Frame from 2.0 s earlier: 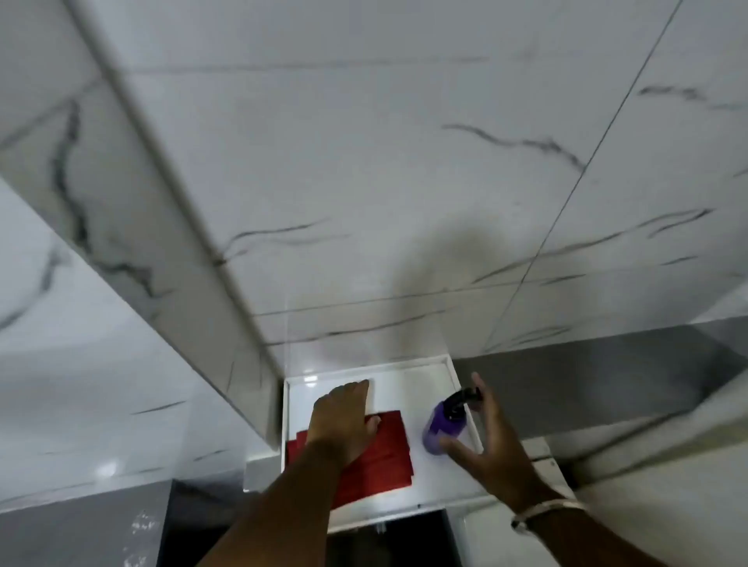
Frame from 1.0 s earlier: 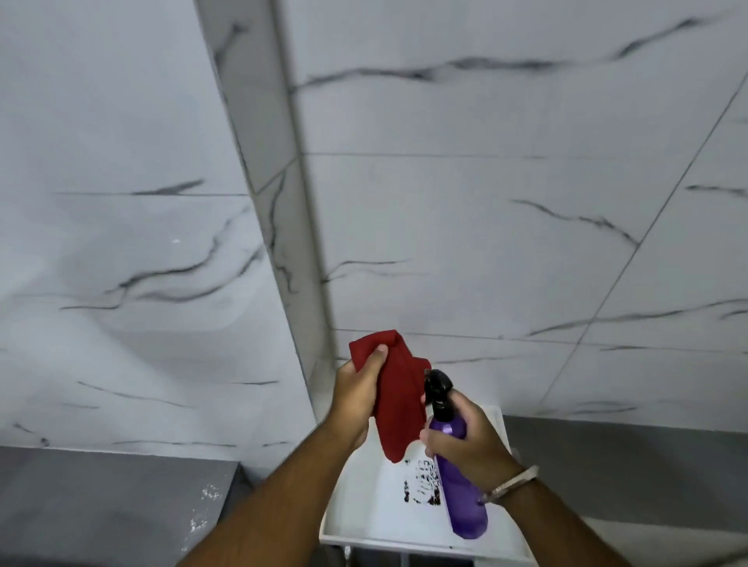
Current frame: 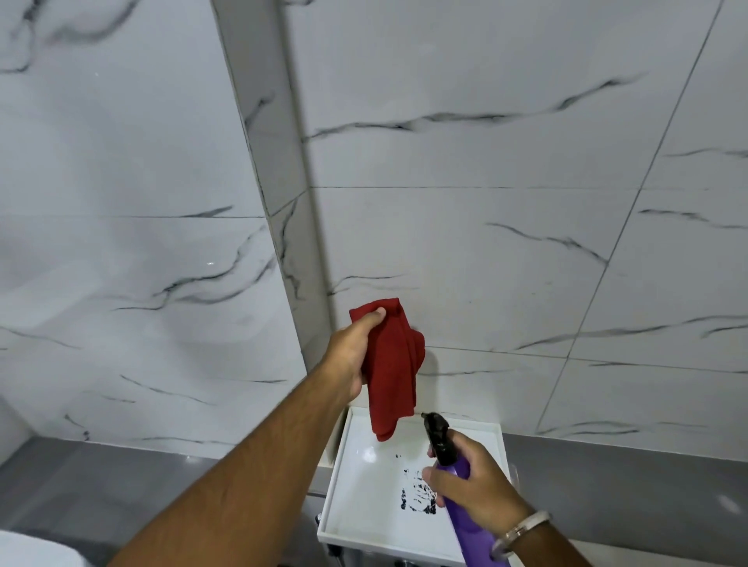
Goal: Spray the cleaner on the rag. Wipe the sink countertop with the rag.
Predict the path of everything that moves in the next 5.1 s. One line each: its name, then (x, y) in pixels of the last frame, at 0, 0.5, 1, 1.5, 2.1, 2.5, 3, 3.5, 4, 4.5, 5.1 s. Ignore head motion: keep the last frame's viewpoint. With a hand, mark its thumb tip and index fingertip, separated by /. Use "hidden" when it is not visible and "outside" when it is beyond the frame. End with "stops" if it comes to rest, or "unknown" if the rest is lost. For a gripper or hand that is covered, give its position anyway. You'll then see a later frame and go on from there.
red rag: (390, 365) (398, 363) (395, 374) (380, 377) (326, 416) (258, 444) (166, 473) (184, 498) (168, 544) (205, 517) (187, 529)
purple spray bottle: (460, 497) (472, 444) (481, 482) (470, 480) (474, 503) (474, 503) hidden hidden hidden hidden hidden
left hand: (386, 311)/(386, 324) (389, 310)/(392, 324) (383, 323)/(383, 335) (365, 329)/(367, 337) (312, 363)/(321, 370) (240, 401)/(261, 403) (110, 489)/(119, 476) (109, 477)/(111, 458) (98, 479)/(99, 455) (105, 475)/(88, 446) (109, 477)/(91, 445)
right hand: (423, 473)/(427, 452) (429, 410)/(430, 399) (437, 447)/(437, 433) (435, 447)/(443, 425) (450, 517)/(522, 518) (348, 504)/(358, 503) (191, 459)/(198, 440) (213, 545)/(208, 501) (170, 566)/(147, 538) (221, 521)/(187, 504) (187, 563)/(165, 533)

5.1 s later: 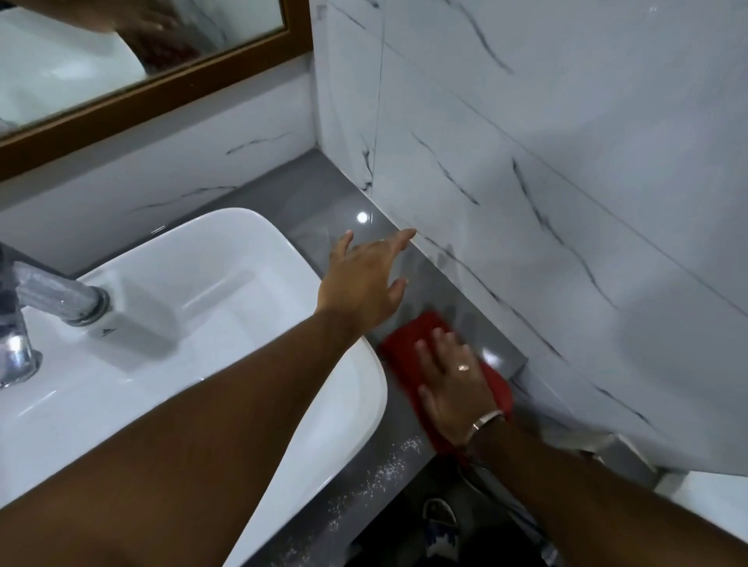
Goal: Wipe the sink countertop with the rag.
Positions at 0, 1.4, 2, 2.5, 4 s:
red rag: (438, 376) (319, 537) outside (366, 486) (367, 485)
left hand: (407, 280)/(406, 228) outside outside/(26, 554) outside/(31, 550) outside/(39, 559)
right hand: (426, 407)/(415, 361) outside/(283, 518) outside (340, 505)/(347, 451) (341, 536)/(329, 481)

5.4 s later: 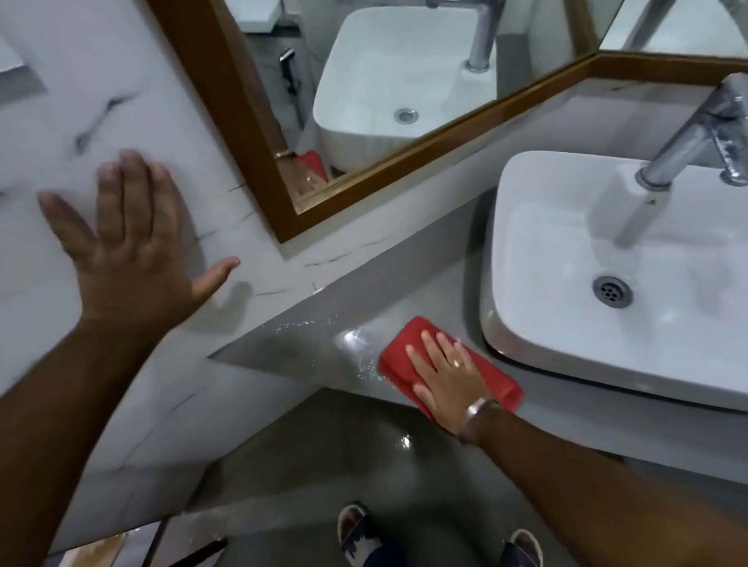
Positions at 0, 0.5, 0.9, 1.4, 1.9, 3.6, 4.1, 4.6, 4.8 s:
red rag: (444, 372) (415, 374) (334, 343) (280, 351) (376, 341) (409, 331) (420, 329) (397, 374) (371, 374)
left hand: (226, 253)/(143, 165) (139, 227)/(56, 146) (148, 219)/(69, 136) (149, 219)/(63, 134) (155, 218)/(65, 137) (138, 215)/(55, 135) unknown
right hand: (427, 390)/(421, 353) (394, 398)/(377, 364) (317, 360)/(301, 335) (270, 376)/(246, 357) (344, 332)/(367, 302) (386, 327)/(384, 292) (395, 340)/(387, 307) (375, 403)/(371, 361) (402, 381)/(415, 349)

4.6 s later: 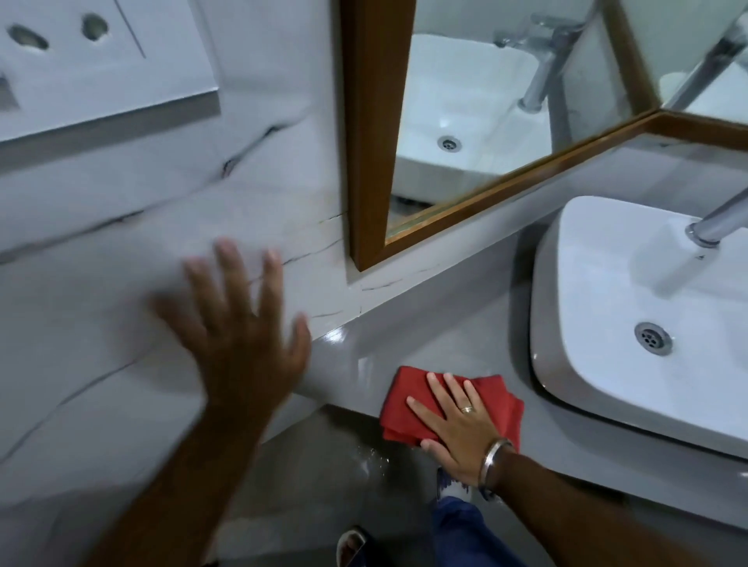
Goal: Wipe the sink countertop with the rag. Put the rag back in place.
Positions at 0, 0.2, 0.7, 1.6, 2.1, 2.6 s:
red rag: (450, 409) (427, 408) (452, 419) outside outside outside
left hand: (305, 322)/(279, 266) (401, 388)/(398, 341) (433, 395)/(423, 371) outside outside outside
right hand: (427, 438)/(421, 393) (458, 417)/(467, 384) (481, 424)/(482, 397) outside outside outside

